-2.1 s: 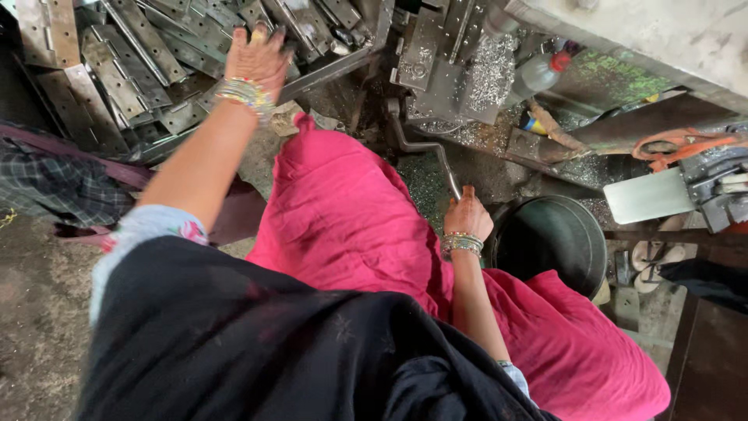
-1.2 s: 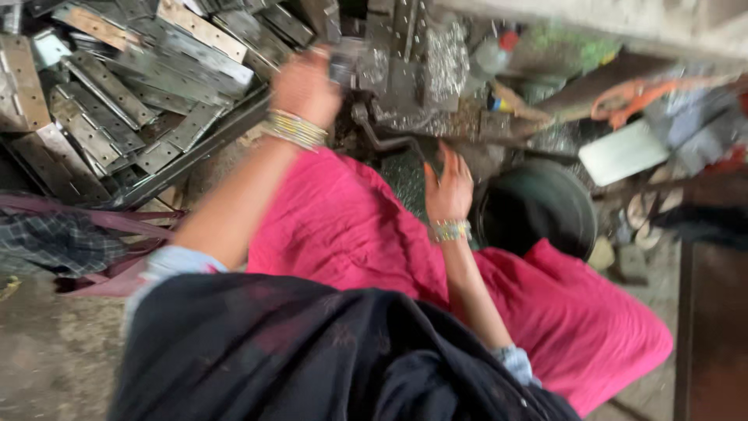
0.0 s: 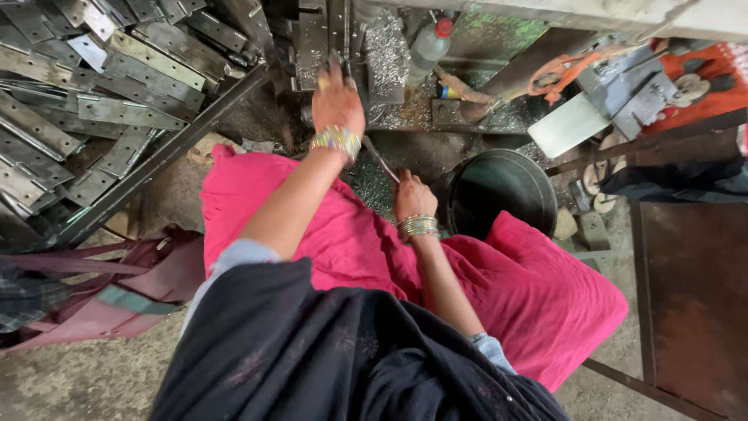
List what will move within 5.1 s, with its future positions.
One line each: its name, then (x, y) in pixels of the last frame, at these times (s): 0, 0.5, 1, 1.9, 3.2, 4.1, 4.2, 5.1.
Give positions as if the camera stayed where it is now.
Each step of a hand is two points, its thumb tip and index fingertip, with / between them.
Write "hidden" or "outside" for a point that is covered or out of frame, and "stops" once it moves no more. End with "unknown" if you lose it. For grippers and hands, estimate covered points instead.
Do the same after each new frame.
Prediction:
steel butt hinge: (340, 70) (329, 62) (333, 55) (331, 20) hidden hidden hidden hidden
left hand: (349, 102)/(345, 94) (338, 97)/(334, 94) (346, 87)/(339, 82) (344, 36)/(343, 31) (346, 109)/(340, 106) (343, 90)/(338, 89) (344, 81)/(339, 81) (345, 65)/(339, 48)

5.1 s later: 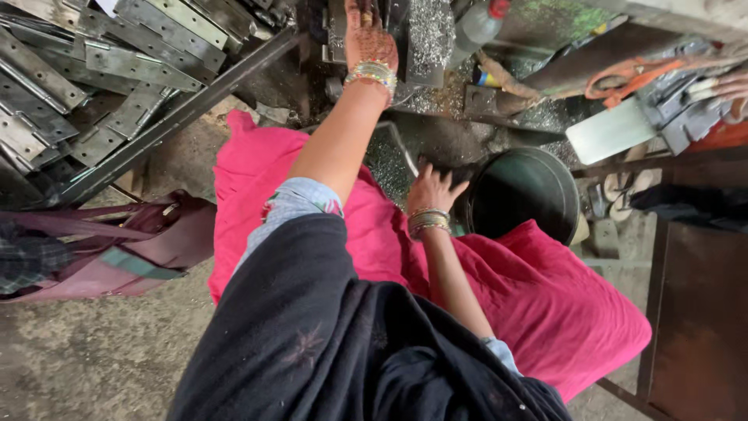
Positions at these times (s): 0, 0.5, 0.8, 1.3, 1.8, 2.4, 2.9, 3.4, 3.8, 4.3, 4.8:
steel butt hinge: hidden hidden hidden hidden hidden (166, 35) (362, 37) (364, 36) (367, 19) (359, 7) (355, 6)
left hand: (378, 34)/(373, 13) (375, 32)/(371, 16) (389, 36)/(381, 28) (376, 38)/(371, 22) (218, 61)/(208, 34) (155, 34)/(156, 33) (360, 68)/(365, 50) (377, 70)/(375, 60) (378, 62)/(371, 51) (375, 45)/(368, 40) (370, 51)/(366, 43)
right hand: (424, 177)/(430, 163) (420, 179)/(424, 169) (418, 184)/(425, 170) (413, 186)/(424, 167) (410, 170)/(420, 161) (410, 171)/(423, 165) (414, 167)/(423, 164) (415, 181)/(422, 167) (419, 173)/(428, 153) (414, 169)/(420, 156) (406, 176)/(412, 158)

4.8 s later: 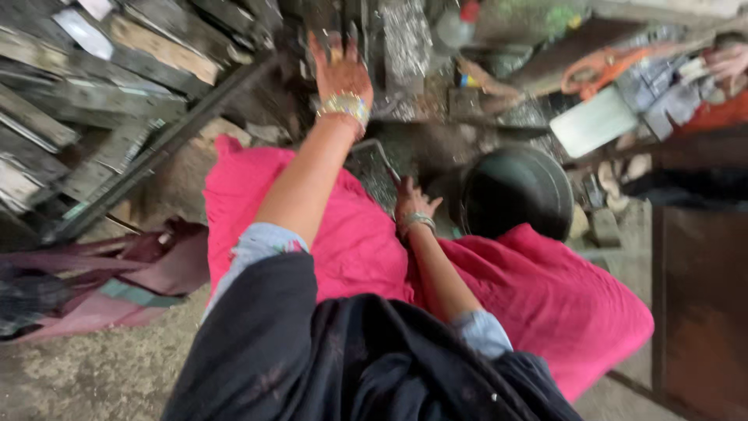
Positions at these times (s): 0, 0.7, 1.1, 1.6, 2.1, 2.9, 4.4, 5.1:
bent metal lever handle: (376, 144) (379, 142) (379, 138) (379, 140) (383, 152) (391, 142) (381, 159) (385, 148)
steel butt hinge: (346, 37) (347, 19) hidden hidden hidden hidden hidden hidden
left hand: (363, 77)/(359, 70) (359, 44)/(359, 32) (367, 107)/(363, 96) (365, 92)/(360, 86) (369, 90)/(361, 89) (366, 91)/(362, 78) (365, 94)/(362, 85) (338, 84)/(339, 63)
right hand: (406, 193)/(411, 175) (410, 193)/(414, 185) (409, 186)/(412, 176) (407, 185)/(413, 180) (412, 198)/(414, 185) (413, 191)/(421, 186) (410, 199)/(413, 193) (414, 192)/(423, 183)

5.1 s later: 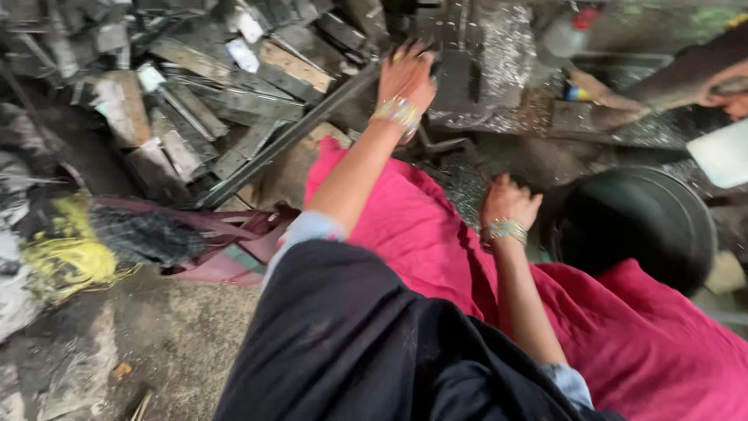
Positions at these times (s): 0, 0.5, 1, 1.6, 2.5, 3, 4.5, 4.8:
bent metal lever handle: (465, 144) (462, 142) (469, 137) (464, 140) (457, 143) (453, 144) (455, 149) (450, 143)
steel butt hinge: hidden (262, 112) (361, 107) (457, 128) (434, 68) (432, 65) stops
left hand: (420, 79)/(422, 59) (247, 122)/(253, 108) (339, 109)/(345, 98) (444, 137)/(443, 123) (436, 105)/(437, 92) (440, 99)/(434, 93) (440, 81)/(437, 70) (432, 94)/(427, 87)
right hand: (493, 190)/(504, 181) (483, 186)/(494, 178) (467, 157)/(482, 138) (468, 153)/(482, 123) (486, 191)/(488, 185) (480, 190)/(483, 185) (479, 185)/(486, 175) (477, 186)/(483, 183)

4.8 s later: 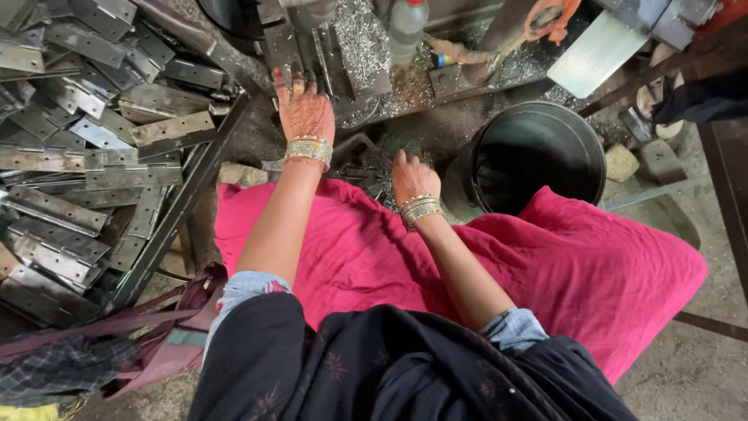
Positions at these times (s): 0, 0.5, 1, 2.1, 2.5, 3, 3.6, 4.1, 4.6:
steel butt hinge: (311, 68) (314, 61) (310, 55) (307, 55) (292, 29) hidden hidden hidden hidden
left hand: (323, 99)/(317, 93) (326, 89)/(321, 89) (325, 93)/(317, 91) (320, 72)/(317, 68) (312, 44)/(304, 43) (311, 53)/(306, 47) (347, 127)/(331, 108) (330, 77)/(328, 74) (331, 109)/(325, 96)

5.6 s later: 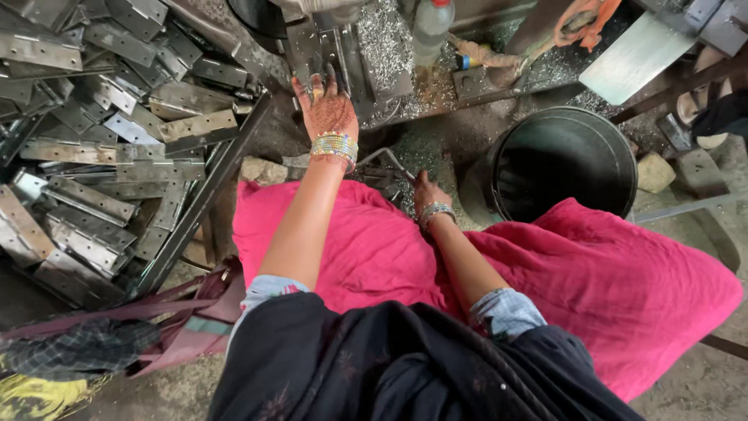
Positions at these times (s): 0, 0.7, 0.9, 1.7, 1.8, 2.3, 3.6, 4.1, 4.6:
bent metal lever handle: (386, 151) (384, 145) (381, 136) (383, 139) (382, 138) (387, 141) (396, 152) (390, 152) (389, 155)
steel butt hinge: hidden hidden hidden (210, 131) (208, 128) (339, 97) (336, 75) (333, 63) (316, 38)
left hand: (345, 97)/(338, 91) (337, 90)/(333, 92) (331, 74)/(322, 72) (223, 163)/(220, 136) (216, 160)/(217, 135) (311, 105)/(312, 97) (349, 94)/(343, 87) (344, 86)/(342, 88) (332, 61)/(324, 58)
right hand: (421, 186)/(424, 177) (421, 179)/(423, 168) (422, 172)/(424, 169) (426, 173)/(427, 162) (423, 174)/(426, 162) (429, 174)/(428, 165) (430, 190)/(434, 173) stops

